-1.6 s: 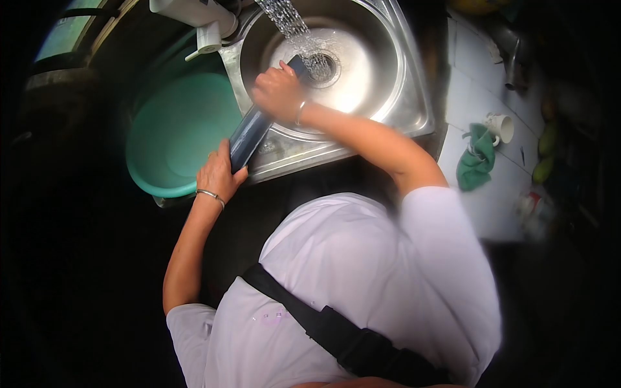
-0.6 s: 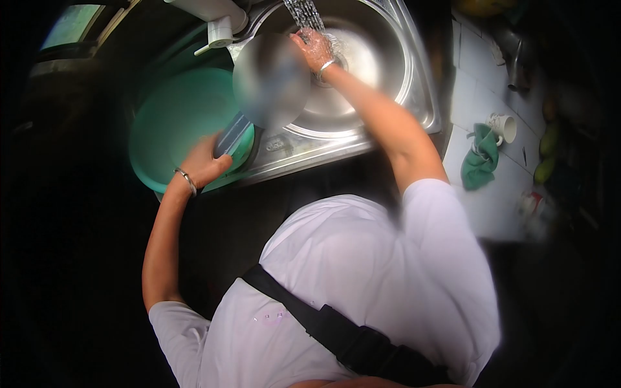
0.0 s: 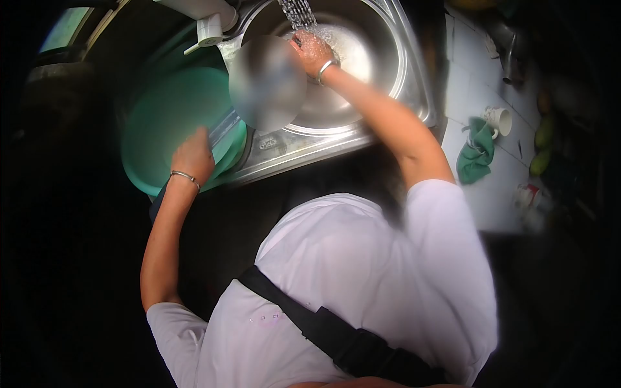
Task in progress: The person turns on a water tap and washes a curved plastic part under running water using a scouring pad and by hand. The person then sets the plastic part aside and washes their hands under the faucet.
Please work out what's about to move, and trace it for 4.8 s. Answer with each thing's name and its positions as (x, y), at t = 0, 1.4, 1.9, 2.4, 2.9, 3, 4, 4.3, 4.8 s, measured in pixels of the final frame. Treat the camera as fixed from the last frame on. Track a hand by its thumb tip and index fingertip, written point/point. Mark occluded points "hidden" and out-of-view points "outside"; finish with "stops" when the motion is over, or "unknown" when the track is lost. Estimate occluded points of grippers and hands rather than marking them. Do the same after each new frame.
left hand: (202, 147)/(203, 137) (208, 141)/(209, 122) (224, 151)/(203, 140) (229, 151)/(209, 141) (231, 154)/(207, 145) (231, 154)/(207, 144) (230, 144)/(209, 134) (231, 146)/(211, 135) (242, 140)/(221, 125)
right hand: (287, 45)/(292, 44) (267, 78)/(272, 70) (298, 61)/(302, 61) (306, 56)/(309, 58) (304, 49)/(307, 53) (302, 47)/(308, 52) (252, 88)/(258, 84) (288, 65)/(295, 61) (262, 88)/(272, 81)

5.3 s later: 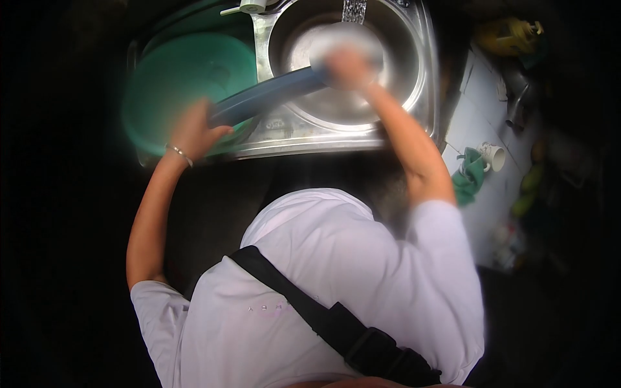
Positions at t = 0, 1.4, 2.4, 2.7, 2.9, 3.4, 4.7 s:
long curved dark blue plastic part: (265, 95) (279, 73) (276, 58) (301, 59) (330, 80) (329, 65) (348, 70)
steel wool scouring pad: hidden (263, 61) (258, 35) (255, 18) outside outside hidden
left hand: (228, 130)/(210, 110) (215, 107)/(219, 95) (256, 41)/(242, 18) (301, 22)/outside (315, 16)/outside (329, 18)/(326, 3) (359, 50)/(353, 37)
right hand: (324, 62)/(334, 59) (251, 65)/(264, 62) (312, 36)/(316, 43) (323, 28)/(335, 31) (218, 16)/outside outside outside

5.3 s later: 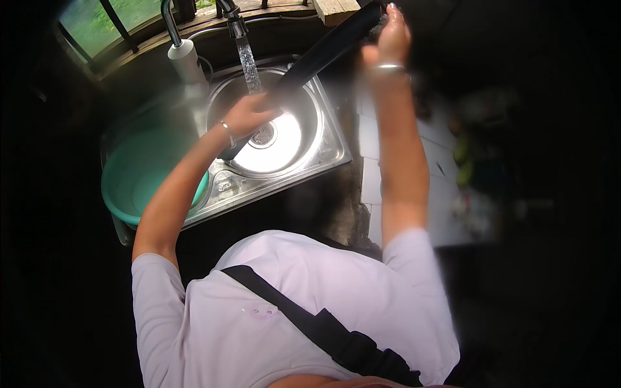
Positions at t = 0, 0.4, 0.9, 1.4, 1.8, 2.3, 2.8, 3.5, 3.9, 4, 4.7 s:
long curved dark blue plastic part: (300, 75) (251, 107) (219, 155) (214, 159) (214, 159) (223, 146) (222, 143) (219, 142) (216, 138) (215, 138) (206, 136)
steel wool scouring pad: (379, 27) (346, 51) hidden hidden hidden hidden hidden hidden (235, 118) (213, 133) (204, 137)
left hand: (279, 112)/(279, 108) (223, 161)/(231, 152) (204, 196)/(208, 193) (204, 189)/(206, 188) (210, 184)/(210, 184) (199, 185)/(195, 182) (195, 185)/(191, 184) (195, 181)/(189, 179) (194, 174)/(192, 172) (192, 174)/(192, 171) (170, 128)/(187, 157)
right hand: (393, 7)/(391, 19) (352, 37)/(344, 36) (281, 84)/(282, 91) (269, 107)/(267, 103) (237, 121)/(238, 123) (259, 108)/(260, 111) (227, 126)/(234, 131) (223, 125)/(229, 127) (230, 117)/(236, 114) (205, 136)/(212, 131) (175, 160)/(178, 154)

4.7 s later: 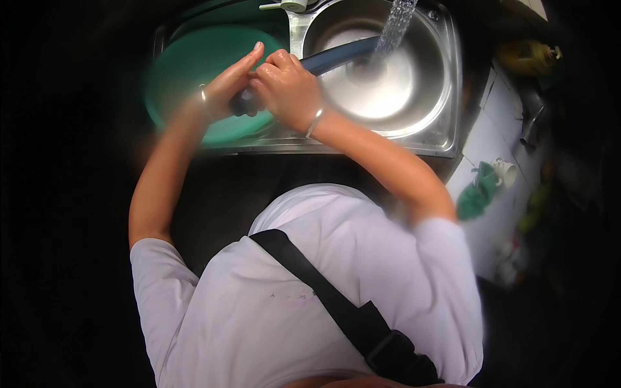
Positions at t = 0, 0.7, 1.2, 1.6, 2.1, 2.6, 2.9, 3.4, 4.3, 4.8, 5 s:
long curved dark blue plastic part: (310, 66) (291, 78) (296, 83) (316, 77) (328, 75) (337, 68) (345, 64) (347, 67) (339, 67) (341, 63) (330, 67)
steel wool scouring pad: (305, 63) (291, 65) hidden hidden hidden hidden hidden hidden hidden hidden hidden
left hand: (259, 42)/(274, 83) (241, 47)/(274, 90) (247, 50)/(286, 92) (254, 51)/(293, 91) (257, 49)/(292, 89) (271, 39)/(301, 87) (285, 28)/(305, 83) (295, 24)/(313, 81) (278, 30)/(304, 79) (271, 22)/(296, 69) (271, 24)/(306, 74)
right hand: (256, 84)/(263, 78) (282, 68)/(288, 65) (298, 68)/(303, 65) (291, 74)/(296, 72) (313, 65)/(317, 62) (374, 39)/(377, 37) (314, 58)/(322, 58) (361, 39)/(364, 42) (301, 56)/(309, 57) (276, 62)/(284, 63) (329, 44)/(334, 48)

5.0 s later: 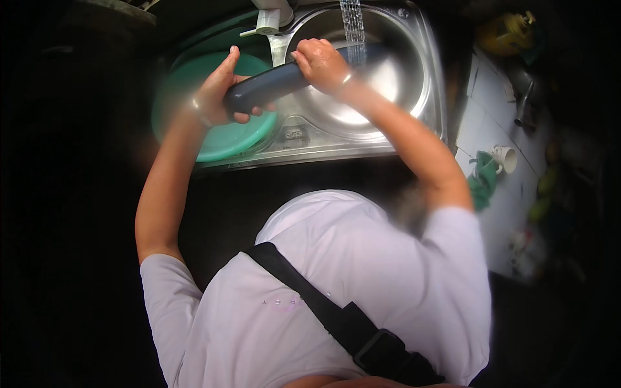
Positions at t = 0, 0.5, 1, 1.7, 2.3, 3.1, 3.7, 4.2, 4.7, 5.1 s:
long curved dark blue plastic part: (294, 75) (299, 70) (316, 69) (308, 74) (309, 70) (369, 86) (350, 75) (327, 70) (321, 71) (316, 64)
steel wool scouring pad: hidden (277, 60) (301, 55) (328, 52) (360, 50) (413, 80) hidden hidden hidden (371, 46)
left hand: (236, 45)/(275, 85) (237, 41)/(274, 84) (235, 48)/(261, 78) (246, 49)/(285, 84) (255, 68)/(268, 81) (326, 76)/(342, 93) (306, 45)/(324, 76) (287, 46)/(307, 76) (285, 49)/(301, 77) (268, 41)/(291, 66)
right hand: (294, 55)/(301, 58) (262, 60)/(270, 59) (247, 88)/(249, 81) (322, 54)/(321, 55) (354, 53)/(355, 47) (402, 76)/(403, 75) (362, 42)/(368, 43) (347, 39)/(352, 42) (343, 41)/(349, 43) (365, 47)/(362, 37)

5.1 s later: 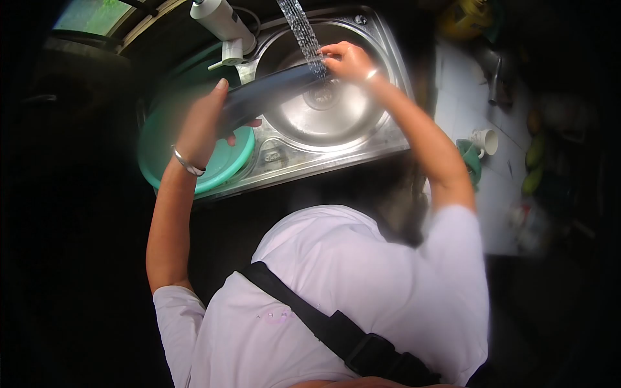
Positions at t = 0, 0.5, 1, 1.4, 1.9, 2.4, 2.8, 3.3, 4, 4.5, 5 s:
long curved dark blue plastic part: (273, 89) (270, 88) (265, 88) (266, 88) (262, 86) (259, 83) (256, 85) (249, 86) (250, 86) (256, 83) (267, 79)
steel wool scouring pad: (331, 58) hidden hidden hidden hidden hidden hidden hidden hidden (248, 51) hidden
left hand: (225, 77)/(252, 95) (226, 83)/(245, 108) (219, 85)/(234, 105) (220, 81)/(236, 104) (215, 79)/(232, 100) (214, 76)/(231, 97) (214, 76)/(232, 97) (205, 68)/(231, 94) (196, 62)/(233, 89) (193, 59)/(230, 83) (195, 58)/(229, 81)
right hand: (324, 60)/(321, 51) (314, 62)/(305, 61) (305, 64)/(297, 63) (314, 62)/(307, 60) (301, 62)/(293, 64) (285, 66)/(280, 66) (265, 70)/(258, 69) (250, 74)/(243, 74) (241, 76)/(242, 76) (235, 59)/(238, 48) (322, 53)/(324, 49)

